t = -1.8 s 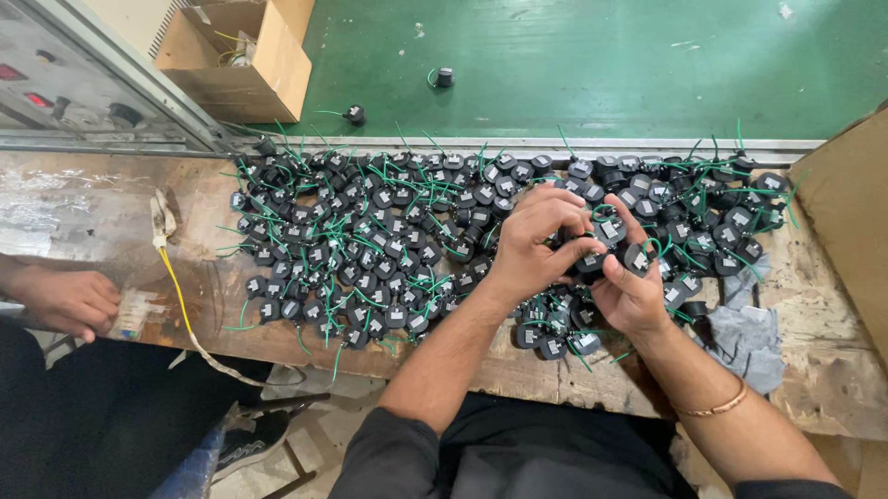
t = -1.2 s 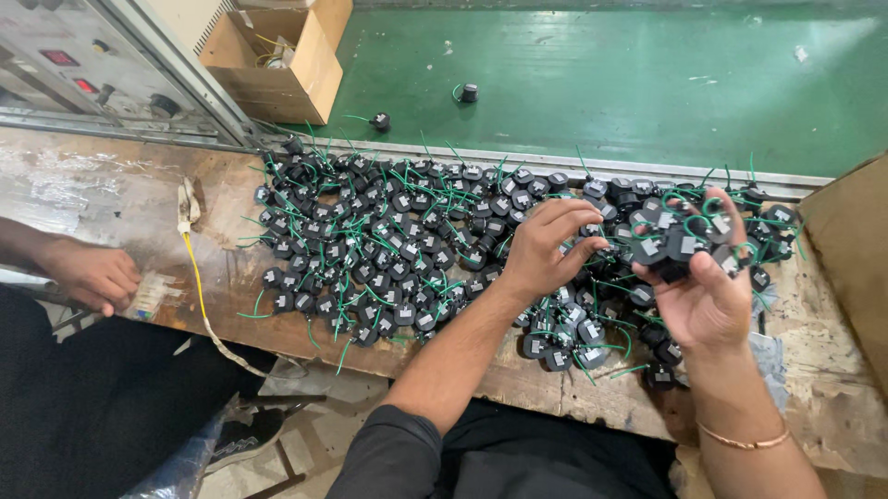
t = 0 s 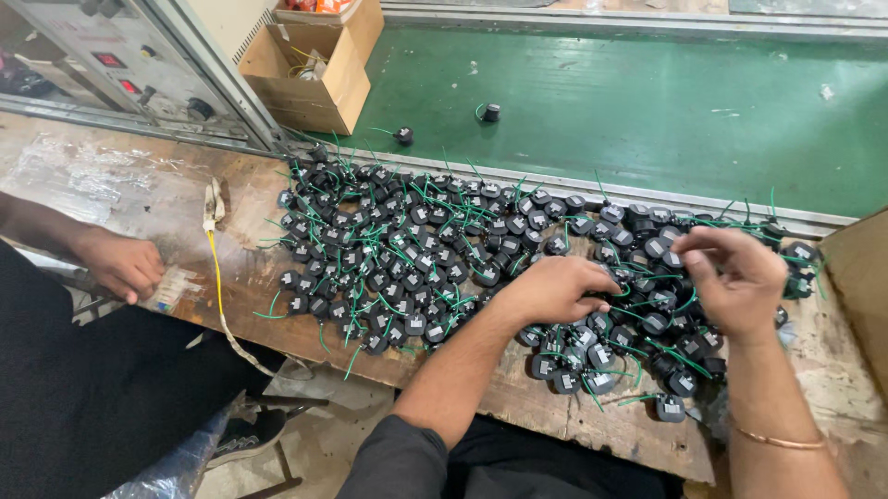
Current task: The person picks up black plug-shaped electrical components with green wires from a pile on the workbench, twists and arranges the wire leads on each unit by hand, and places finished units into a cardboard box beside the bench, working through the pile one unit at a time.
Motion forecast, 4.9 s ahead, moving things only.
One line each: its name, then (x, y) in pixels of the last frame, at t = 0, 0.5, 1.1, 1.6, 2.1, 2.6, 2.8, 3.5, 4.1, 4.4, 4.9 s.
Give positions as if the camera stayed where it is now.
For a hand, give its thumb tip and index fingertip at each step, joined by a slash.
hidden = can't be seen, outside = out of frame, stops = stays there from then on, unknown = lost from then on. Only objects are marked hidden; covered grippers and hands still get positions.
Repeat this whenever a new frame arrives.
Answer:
black plug with green wire: hidden (636, 263) (626, 253) (652, 282) hidden hidden hidden hidden hidden hidden hidden
black plug with green wire: hidden hidden hidden hidden (627, 294) (641, 287) (627, 293) (692, 274) (644, 282) hidden hidden
left hand: (608, 311)/(615, 294) (624, 302)/(622, 292) (609, 266)/(617, 257) (617, 273)/(628, 268) (602, 250)/(610, 246) (623, 278)/(623, 266) (632, 286)/(616, 271) (581, 299)/(606, 299) (599, 266)/(621, 260) (612, 274)/(627, 268) (624, 280)/(604, 267)
right hand: (698, 252)/(703, 237) (653, 275)/(650, 261) (624, 303)/(640, 254) (626, 290)/(644, 270) (624, 318)/(623, 256) (630, 303)/(653, 235) (620, 304)/(640, 245) (664, 269)/(682, 237) (617, 307)/(628, 255) (606, 321)/(615, 285) (617, 305)/(634, 279)

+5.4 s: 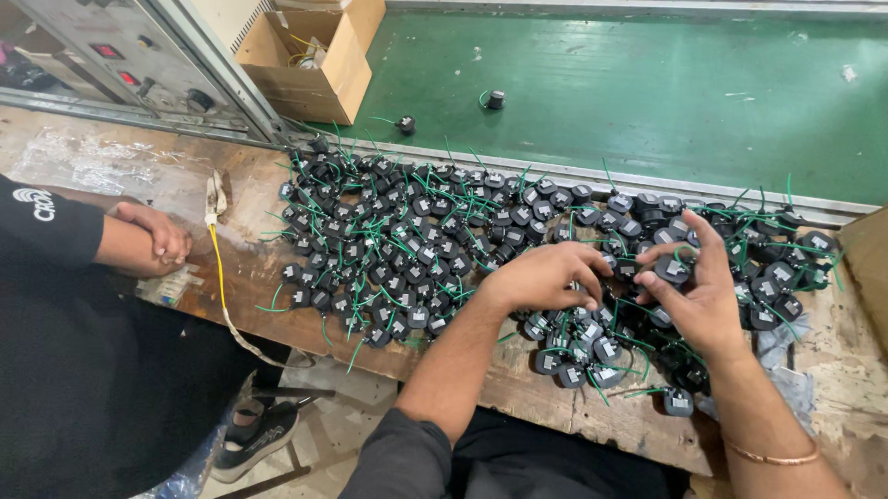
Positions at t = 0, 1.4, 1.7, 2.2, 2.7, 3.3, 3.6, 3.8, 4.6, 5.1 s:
black plug with green wire: hidden (626, 295) (619, 304) (622, 303) (686, 300) (704, 298) (678, 306) (640, 317) (648, 299) hidden
black plug with green wire: hidden hidden hidden hidden hidden hidden (627, 285) (614, 305) (622, 287) hidden
left hand: (592, 314)/(601, 303) (626, 280)/(629, 267) (634, 286)/(641, 272) (633, 296)/(618, 283) (600, 339)/(614, 319) (621, 317)/(624, 307) (615, 284)/(617, 275) (615, 275)/(624, 271) (631, 273)/(624, 261) (639, 302)/(640, 279)
right hand: (651, 275)/(683, 221) (619, 315)/(618, 285) (610, 322)/(613, 290) (607, 313)/(616, 284) (635, 287)/(656, 283) (655, 279)/(666, 265) (625, 309)/(635, 266) (600, 323)/(607, 282) (612, 301)/(633, 269) outside

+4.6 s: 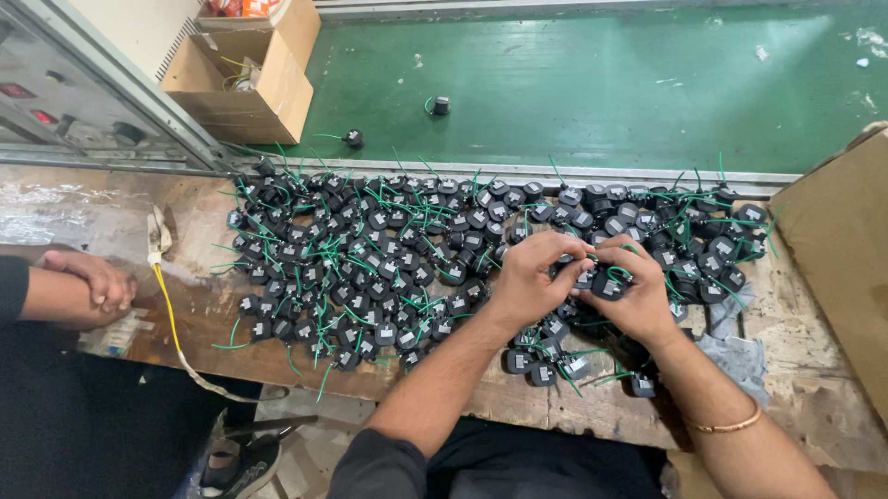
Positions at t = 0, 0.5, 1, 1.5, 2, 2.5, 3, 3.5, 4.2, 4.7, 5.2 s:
left hand: (589, 263)/(580, 252) (599, 289)/(598, 267) (604, 295)/(608, 285) (610, 345)/(624, 331) (605, 349)/(623, 325) (609, 332)/(628, 315) (539, 215)/(537, 190) (590, 287)/(586, 272) (585, 286)/(588, 268) (589, 276)/(584, 254) (604, 259)/(589, 236)
right hand: (576, 291)/(591, 258) (824, 233)/(853, 207) (834, 225)/(855, 204) (480, 380)/(439, 361) (446, 365)/(417, 367) (432, 339)/(419, 330) (653, 208)/(650, 216) (595, 273)/(591, 259) (585, 274)/(589, 247) (577, 274)/(584, 251) (568, 271)/(579, 254)

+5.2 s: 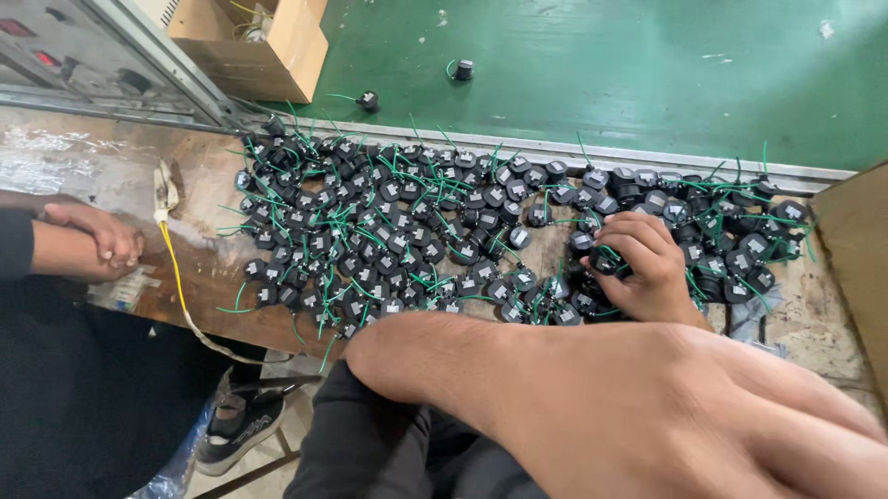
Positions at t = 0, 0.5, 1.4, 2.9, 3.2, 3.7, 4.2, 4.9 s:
black plug with green wire: (606, 259) (607, 260) hidden (607, 264) (611, 263) (652, 242) (643, 238) hidden
black plug with green wire: hidden hidden hidden hidden hidden hidden (584, 199) (627, 240)
left hand: (628, 251)/(615, 227) (634, 216)/(611, 220) (687, 272)/(760, 270) (645, 245)/(628, 236) (702, 323)/(698, 306) (573, 226)/(600, 215) (549, 209)/(568, 198) (617, 249)/(601, 232)
right hand: (585, 258)/(598, 241) (587, 259)/(599, 244) (613, 242)/(593, 224) (587, 261)/(597, 248) (591, 262)/(602, 247) (626, 230)/(650, 214) (612, 242)/(629, 198) (610, 253)/(622, 217)

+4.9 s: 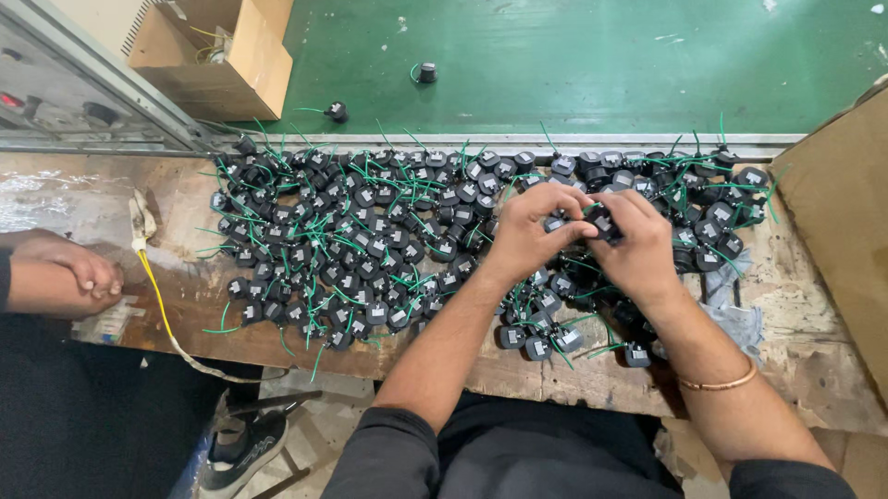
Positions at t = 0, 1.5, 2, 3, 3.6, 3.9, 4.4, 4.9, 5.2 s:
black plug with green wire: hidden hidden hidden hidden (582, 246) (598, 230) (587, 234) (643, 204) (634, 208)
left hand: (591, 231)/(574, 216) (573, 218)/(581, 206) (580, 224)/(559, 212) (540, 221)/(552, 205) (571, 231)/(589, 221) (588, 239)/(583, 224) (572, 229)/(580, 215) (573, 241)/(585, 222) (547, 187)/(545, 185)
right hand: (587, 236)/(594, 200) (578, 245)/(583, 222) (570, 251)/(585, 222) outside (558, 262)/(557, 235) (576, 236)/(581, 211) (577, 240)/(586, 215) (621, 205)/(637, 161) (610, 207)/(618, 172)

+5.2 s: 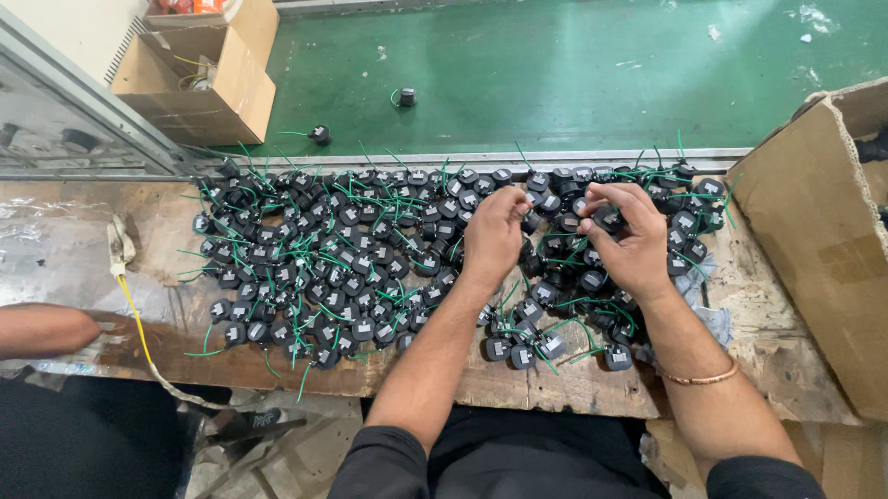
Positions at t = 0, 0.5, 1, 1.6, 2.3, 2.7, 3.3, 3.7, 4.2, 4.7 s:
black plug with green wire: (533, 201) (565, 250) (565, 251) (565, 251) (591, 231) (584, 235) (589, 235) (593, 231) (606, 227) (591, 239)
clump of black plugs with green wires: hidden hidden hidden hidden (395, 202) (395, 211) (454, 220) (519, 252) stops
left hand: (524, 202)/(522, 200) (558, 224)/(561, 220) (549, 228)/(525, 221) (563, 257)/(549, 246) (414, 216)/(402, 182) (414, 208)/(412, 197) (460, 201)/(465, 193) (557, 231)/(567, 218) (421, 201)/(382, 181) (436, 194)/(390, 155)
right hand: (584, 219)/(589, 186) (550, 275)/(554, 232) (553, 262)/(566, 235) (547, 261)/(551, 236) (570, 242)/(578, 218) (566, 245)/(570, 221) (570, 245)/(576, 222) (574, 242)/(582, 216) (580, 234)/(588, 192) (565, 244)/(564, 231)

